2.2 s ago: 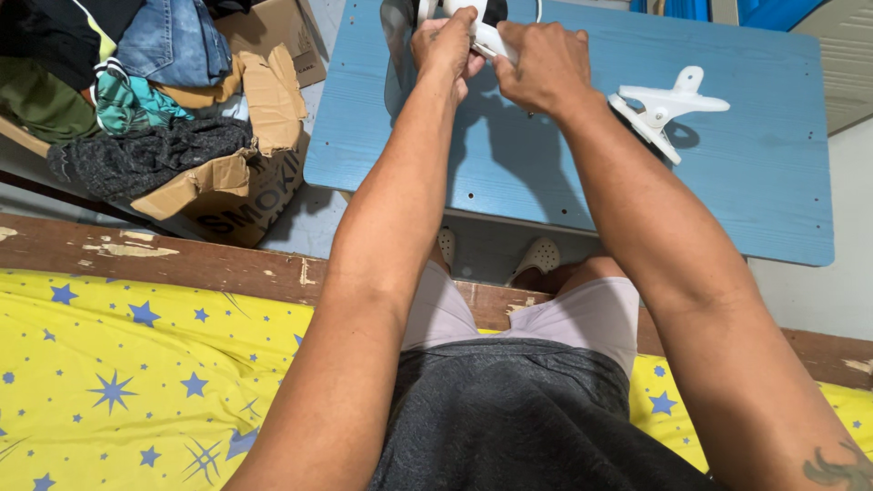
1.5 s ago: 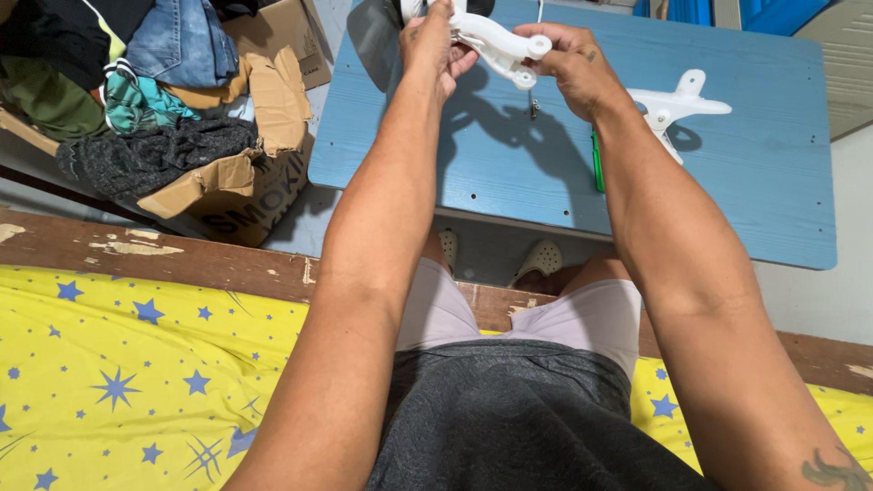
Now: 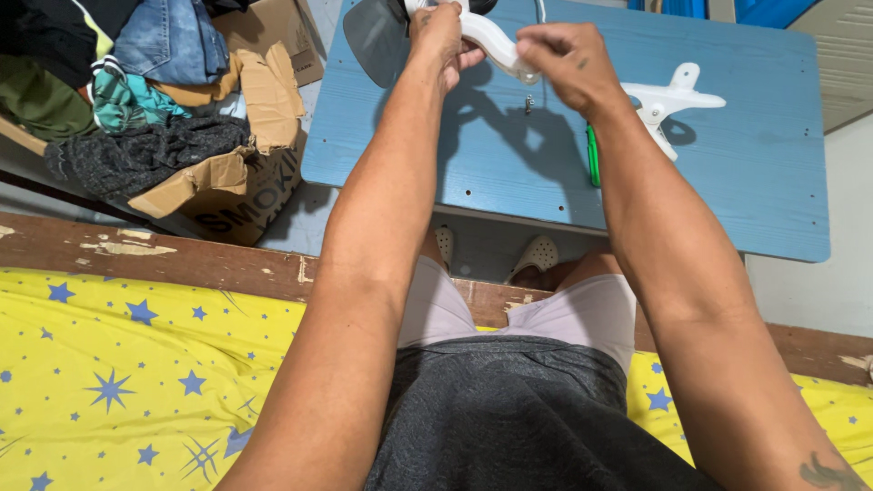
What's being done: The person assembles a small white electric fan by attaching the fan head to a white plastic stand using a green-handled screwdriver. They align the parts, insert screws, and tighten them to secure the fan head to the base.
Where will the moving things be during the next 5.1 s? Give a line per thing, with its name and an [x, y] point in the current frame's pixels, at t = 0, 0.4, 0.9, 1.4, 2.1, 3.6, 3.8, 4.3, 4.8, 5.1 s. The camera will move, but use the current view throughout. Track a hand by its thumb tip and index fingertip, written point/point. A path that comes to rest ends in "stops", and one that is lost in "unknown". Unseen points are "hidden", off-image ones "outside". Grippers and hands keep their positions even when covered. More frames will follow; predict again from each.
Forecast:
small white fan head with dark blades: [434, 4] [452, 2] [459, 8] [471, 26] [477, 11] [476, 39] [475, 36] [481, 42] stops
curved white plastic stand arm: [496, 44] [496, 41] [493, 55] [490, 67] hidden [464, 121] [464, 115] [473, 120] stops
small metal screw: hidden hidden hidden hidden hidden [522, 55] [526, 78] [534, 125] hidden hidden
small metal screw: [528, 105] [528, 105] [528, 105] [528, 105] [528, 105] [528, 105] [528, 105] [533, 91] [533, 92] [515, 84]
left hand: [455, 3]/[466, 9] [459, 10]/[467, 12] [462, 16]/[460, 27] [483, 47]/[475, 54] [483, 36]/[476, 37] [470, 77]/[462, 59] [470, 72]/[458, 56] [478, 81]/[466, 63] stops
right hand: [518, 48]/[518, 34] [506, 75]/[511, 35] [504, 86]/[507, 39] [499, 95]/[508, 46] [484, 106]/[505, 45] [536, 60]/[536, 59] [532, 111]/[531, 111] [538, 91]/[544, 87] [541, 111]/[546, 100] [527, 67]/[526, 63]

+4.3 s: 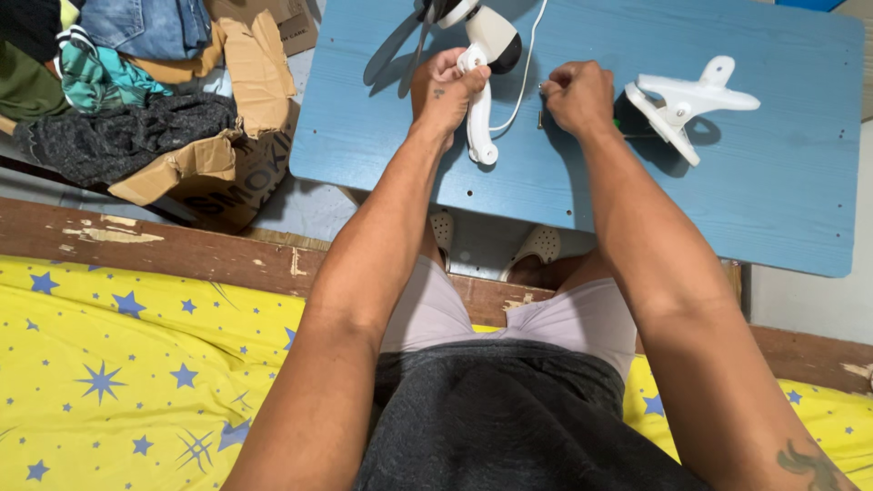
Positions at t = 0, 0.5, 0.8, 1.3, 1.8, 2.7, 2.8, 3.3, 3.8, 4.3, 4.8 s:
small white fan head with dark blades: [488, 34] [492, 34] [492, 34] [493, 23] [491, 22] [489, 30] [489, 29] [486, 28] [486, 34] [490, 36] [488, 10]
curved white plastic stand arm: [479, 115] [481, 116] [483, 116] [489, 114] [490, 119] [489, 116] [490, 116] [504, 130] [514, 134] [513, 134] [513, 87]
small metal screw: [542, 87] [542, 88] [524, 79] [485, 60] hidden hidden hidden hidden hidden hidden [515, 22]
left hand: [484, 74]/[472, 55] [487, 79]/[476, 54] [489, 76]/[476, 53] [495, 77]/[484, 50] [500, 81]/[486, 55] [493, 72]/[477, 53] [491, 74]/[478, 53] [478, 48]/[487, 45] [484, 51]/[492, 62] [475, 63]/[491, 73] [485, 38]/[514, 37]
right hand: [546, 85]/[552, 81] [548, 106]/[553, 94] [535, 61]/[534, 56] [492, 60]/[489, 50] [496, 61]/[498, 52] [509, 79]/[494, 64] [509, 83]/[490, 62] [487, 88]/[502, 50] [490, 78]/[511, 52] [492, 68]/[516, 56] [512, 35]/[518, 30]

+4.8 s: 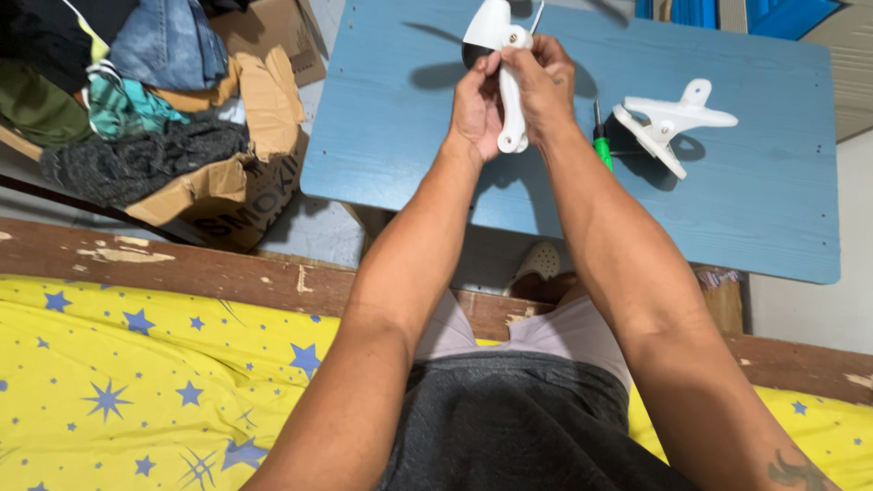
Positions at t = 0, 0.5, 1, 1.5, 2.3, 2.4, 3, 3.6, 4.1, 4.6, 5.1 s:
small white fan head with dark blades: [487, 27] [484, 25] [479, 31] [482, 37] [491, 44] [490, 46] [466, 35] [455, 27] [459, 28] [465, 39] [463, 41]
curved white plastic stand arm: [511, 101] [510, 104] [507, 107] [508, 112] [511, 115] [510, 118] [488, 109] [469, 108] [468, 110] [470, 119] [472, 119]
green-handled screwdriver: [602, 146] [602, 146] [602, 146] [602, 146] [598, 112] [600, 128] [575, 86] [553, 82] [553, 81] [537, 83] [534, 88]
small metal screw: [513, 38] [518, 42] [513, 50] [511, 57] [517, 60] [517, 63] [493, 54] [480, 51] [483, 54] [484, 68] [484, 69]
left hand: [484, 54]/[513, 53] [503, 50]/[515, 49] [502, 51]/[507, 55] [505, 60]/[507, 69] [516, 74]/[521, 73] [516, 74]/[521, 73] [496, 66]/[493, 60] [478, 64]/[471, 52] [482, 66]/[476, 53] [482, 84]/[477, 75] [483, 88]/[476, 79]
right hand: [511, 51]/[516, 46] [516, 54]/[510, 45] [506, 64]/[507, 50] [511, 77]/[500, 66] [574, 147]/[585, 128] [576, 161]/[589, 137] [568, 96]/[576, 73] [554, 86]/[547, 66] [557, 85]/[547, 68] [549, 63]/[556, 63] [534, 92]/[550, 79]

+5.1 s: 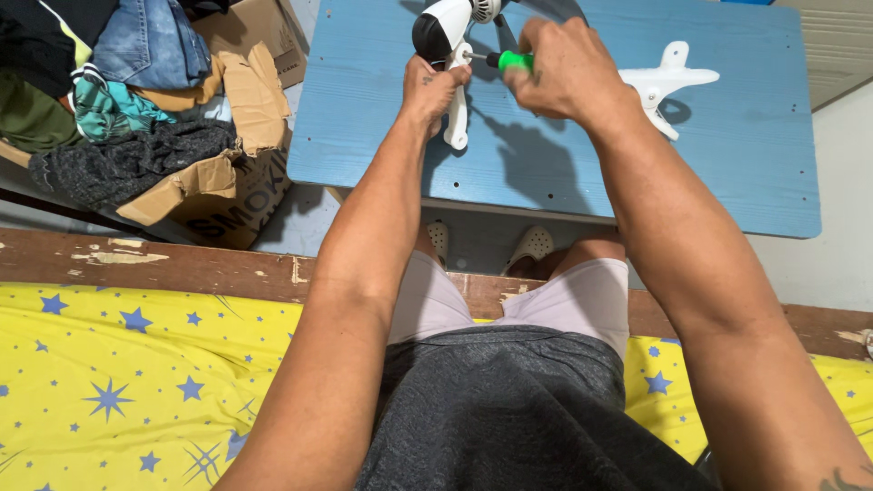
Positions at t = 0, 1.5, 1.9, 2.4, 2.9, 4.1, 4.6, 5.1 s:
right hand: [518, 75]/[534, 61] [516, 90]/[531, 60] [532, 77]/[532, 57] [529, 77]/[531, 53] [519, 76]/[534, 62] [513, 92]/[523, 63] [511, 67]/[525, 80] [510, 58]/[523, 67]

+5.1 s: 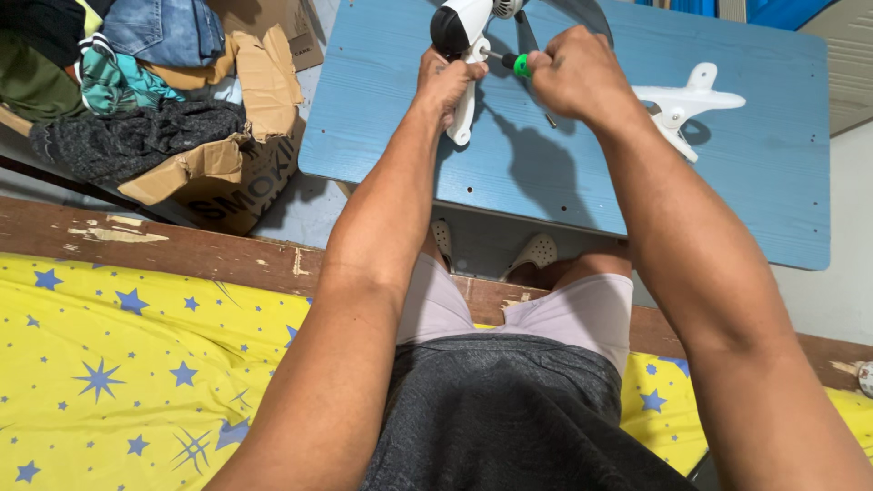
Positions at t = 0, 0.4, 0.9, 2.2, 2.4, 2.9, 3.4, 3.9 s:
small white fan head with dark blades: [462, 22] [460, 22] [458, 27] [461, 29] [462, 30] [467, 32] [465, 34] [443, 36]
green-handled screwdriver: [521, 64] [528, 64] [522, 67] [516, 69] [520, 77] [518, 74] [521, 79] [530, 128]
left hand: [483, 69]/[477, 52] [483, 70]/[476, 56] [483, 71]/[480, 57] [483, 73]/[480, 55] [484, 78]/[481, 60] [486, 78]/[482, 60] [485, 81]/[481, 63] [459, 59]/[469, 60]
right hand: [533, 58]/[545, 68] [533, 78]/[550, 71] [538, 87]/[551, 71] [546, 92]/[538, 71] [529, 88]/[536, 75] [550, 90]/[539, 75] [524, 82]/[537, 79] [542, 141]/[542, 123]

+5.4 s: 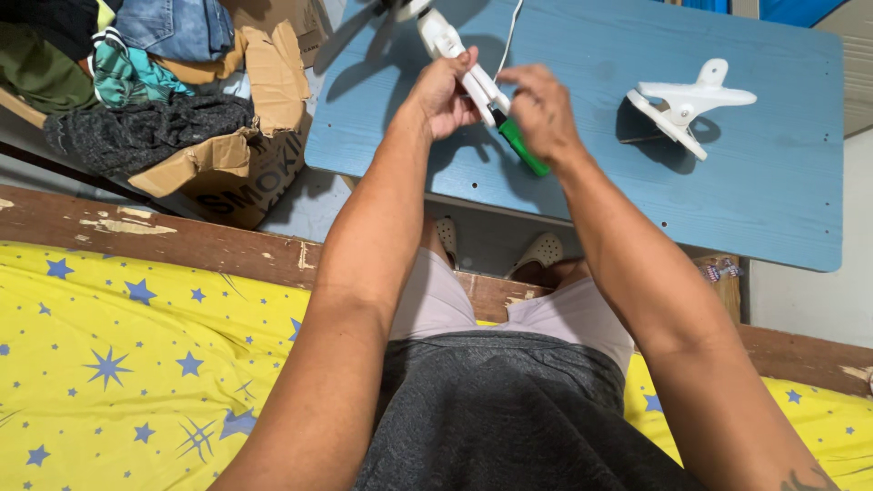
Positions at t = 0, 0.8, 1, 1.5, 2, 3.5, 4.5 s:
small white fan head with dark blades: [435, 31] [425, 4] [422, 5] [421, 20] [418, 22] [463, 35] [478, 43]
curved white plastic stand arm: [479, 89] [469, 46] [469, 46] [467, 61] [474, 58] [554, 62] [570, 66]
green-handled screwdriver: [520, 143] [520, 143] [520, 143] [520, 143] [520, 143] [520, 143] [618, 128]
left hand: [468, 49]/[479, 65] [440, 2]/[467, 20] outside/[463, 16] [442, 20]/[463, 33] [437, 14]/[462, 30] [546, 88]/[566, 52] [559, 90]/[574, 51]
right hand: [517, 103]/[498, 78] [489, 88]/[488, 76] [488, 82]/[488, 72] [491, 73]/[494, 71] [476, 89]/[493, 65] [601, 92]/[605, 53] [577, 148]/[605, 145]

